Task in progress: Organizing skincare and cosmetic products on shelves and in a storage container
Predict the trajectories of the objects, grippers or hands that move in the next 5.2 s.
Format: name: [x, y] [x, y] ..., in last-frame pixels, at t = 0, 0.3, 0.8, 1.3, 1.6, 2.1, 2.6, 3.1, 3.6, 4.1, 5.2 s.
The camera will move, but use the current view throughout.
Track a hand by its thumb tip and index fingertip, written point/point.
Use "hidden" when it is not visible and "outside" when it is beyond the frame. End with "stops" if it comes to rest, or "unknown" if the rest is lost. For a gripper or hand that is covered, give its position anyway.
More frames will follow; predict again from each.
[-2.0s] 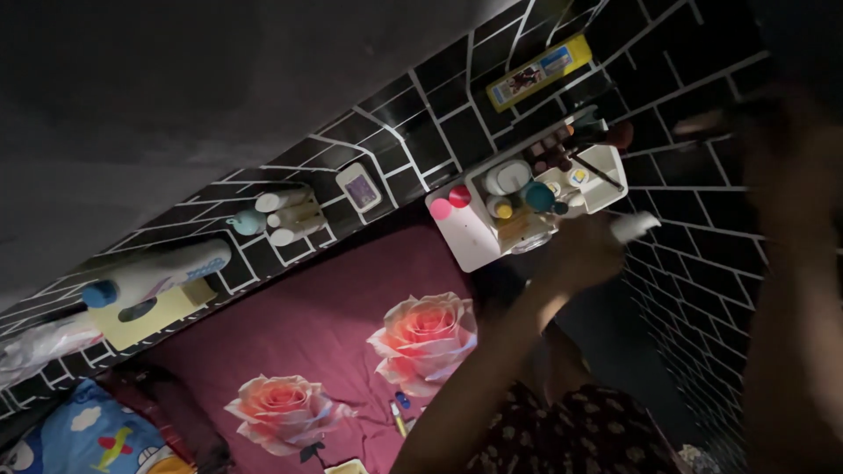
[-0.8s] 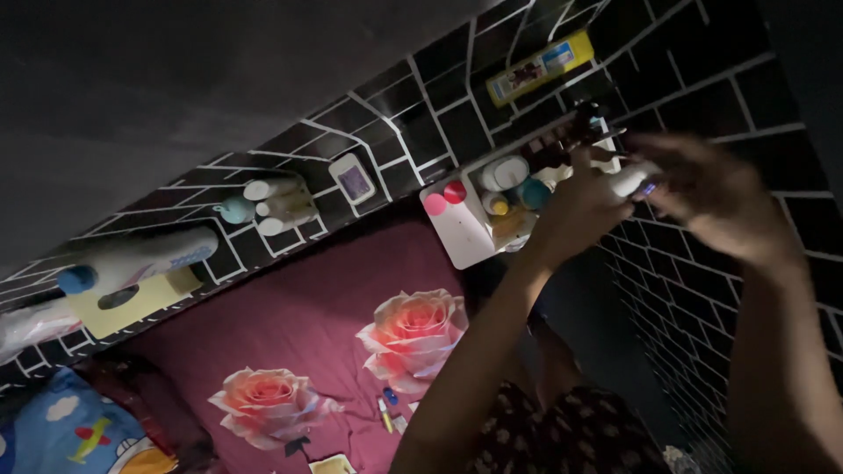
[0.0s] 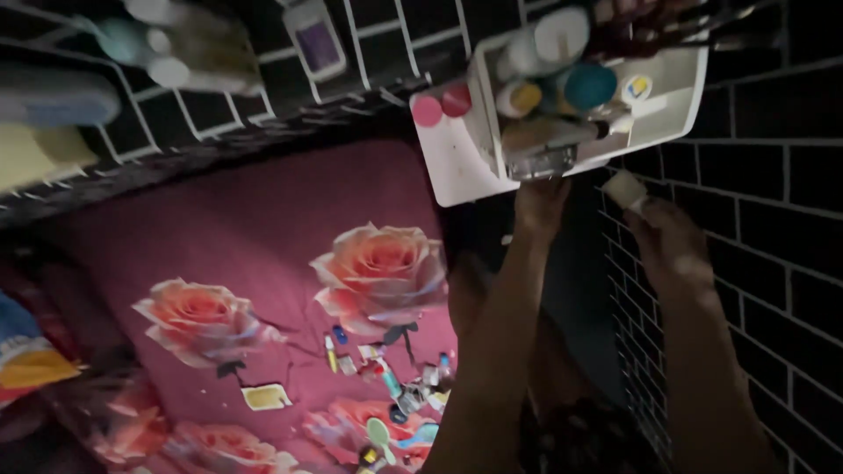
small white bottle: [627, 192] [638, 200] [646, 184] [642, 201] [581, 196] [531, 204] [538, 208] [549, 206] hidden hidden hidden
left hand: [565, 187]/[565, 173] [574, 185]/[568, 169] [568, 163]/[561, 161] [572, 206]/[567, 189] [582, 228]/[573, 211] [574, 230]/[562, 208] [585, 227]/[576, 206] [591, 229]/[578, 206] [588, 227]/[581, 203] [585, 188]/[577, 167] [403, 361]/[369, 346]
right hand: [641, 213]/[643, 210] [649, 212]/[647, 207] [675, 190]/[654, 179] [629, 227]/[627, 223] [571, 220]/[596, 193] [542, 216]/[544, 200] [557, 206]/[559, 187] [551, 215]/[554, 187] [549, 210]/[543, 204] [652, 192]/[653, 177] [617, 205]/[631, 182]

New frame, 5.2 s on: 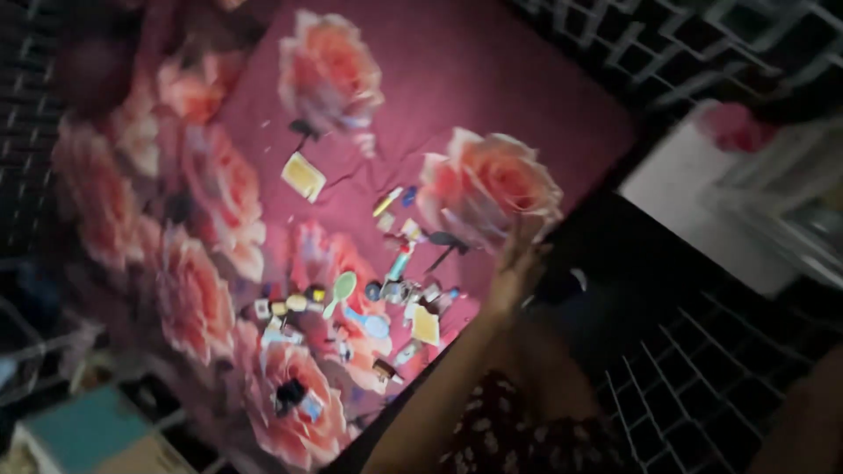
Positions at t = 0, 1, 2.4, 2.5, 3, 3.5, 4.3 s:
teal pump bottle: [399, 262] [399, 262] [308, 326] [308, 371] outside outside hidden
left hand: [534, 257]/[513, 221] [329, 364]/[317, 350] [294, 321]/[321, 326] [294, 342]/[331, 376] [397, 473]/outside outside unknown
right hand: [833, 330]/outside [406, 269]/[407, 252] [295, 316]/[295, 285] [272, 361]/[296, 342] outside outside unknown

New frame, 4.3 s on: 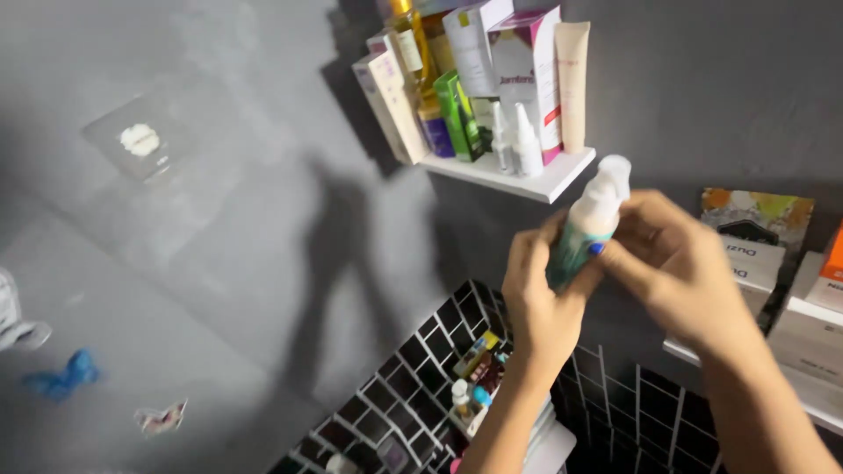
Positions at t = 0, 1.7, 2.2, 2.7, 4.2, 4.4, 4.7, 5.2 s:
teal pump bottle: [584, 230] [514, 107] stops
tall beige cosmetic tube: [573, 86] [573, 86] [600, 89] [623, 92] hidden [535, 102] [535, 102] [537, 108]
left hand: [600, 255]/[562, 215] [542, 177]/[521, 149] [556, 150]/[541, 125] [586, 142]/[541, 70] [563, 143]/[524, 116] [557, 133]/[521, 113] [539, 147]/[516, 109] [517, 170]/[491, 143]
right hand: [596, 246]/[595, 220] [618, 70]/[607, 51] unknown

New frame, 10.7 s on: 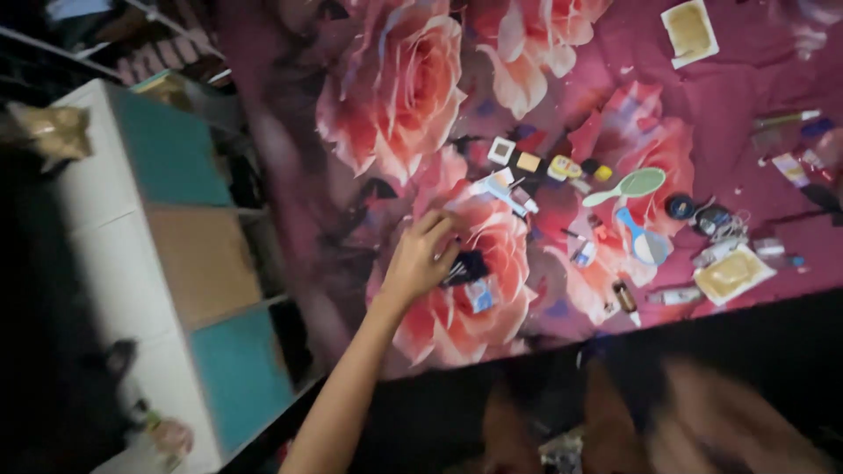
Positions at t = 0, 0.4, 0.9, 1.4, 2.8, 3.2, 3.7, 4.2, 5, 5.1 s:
white squeeze tube: [491, 182] [491, 182] [485, 178] [607, 203] hidden outside outside outside outside outside
pink tube with white cap: [523, 199] [523, 199] [566, 195] [781, 237] hidden hidden outside outside outside outside
left hand: [456, 243]/[465, 234] [472, 211]/[466, 193] [474, 201]/[469, 191] [585, 242]/[584, 251] outside outside outside outside outside outside
right hand: [663, 348]/[667, 369] [531, 217]/[539, 198] [569, 210]/[575, 202] [713, 248]/[722, 248] outside outside outside outside outside outside

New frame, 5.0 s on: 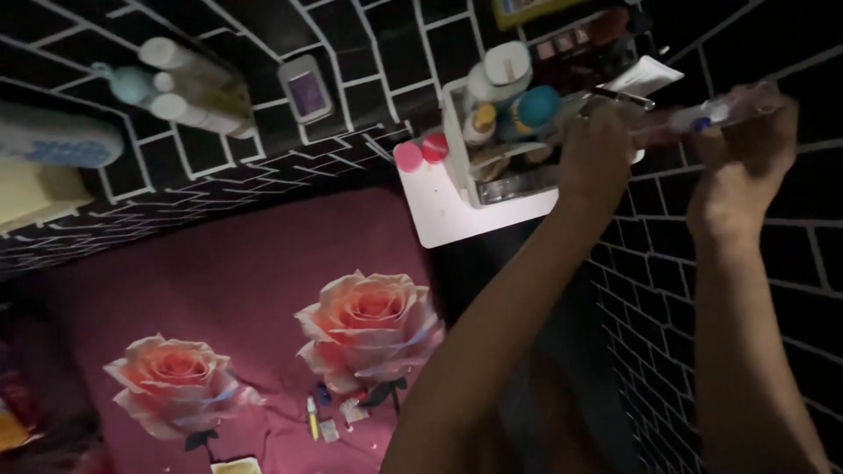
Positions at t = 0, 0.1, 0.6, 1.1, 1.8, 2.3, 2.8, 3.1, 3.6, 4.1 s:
pink tube with white cap: [698, 117] [672, 125] [654, 122] [639, 133] [627, 137] [647, 101] [631, 92] [618, 102] [620, 107] [623, 100]
left hand: [618, 139]/[620, 121] [612, 138]/[611, 109] [610, 133]/[615, 122] [596, 145]/[603, 123] [595, 148]/[594, 131] [590, 163]/[583, 134] [588, 162]/[581, 129] [594, 173]/[588, 133] [595, 168]/[586, 133] [587, 167]/[580, 139]
right hand: [698, 131]/[742, 114] [676, 117]/[708, 113] [639, 128]/[662, 121] [626, 145]/[658, 130] [605, 158]/[652, 117] [616, 111]/[675, 91] [605, 105]/[667, 71] [616, 113]/[630, 82] [584, 116]/[636, 94] [614, 112]/[640, 76]

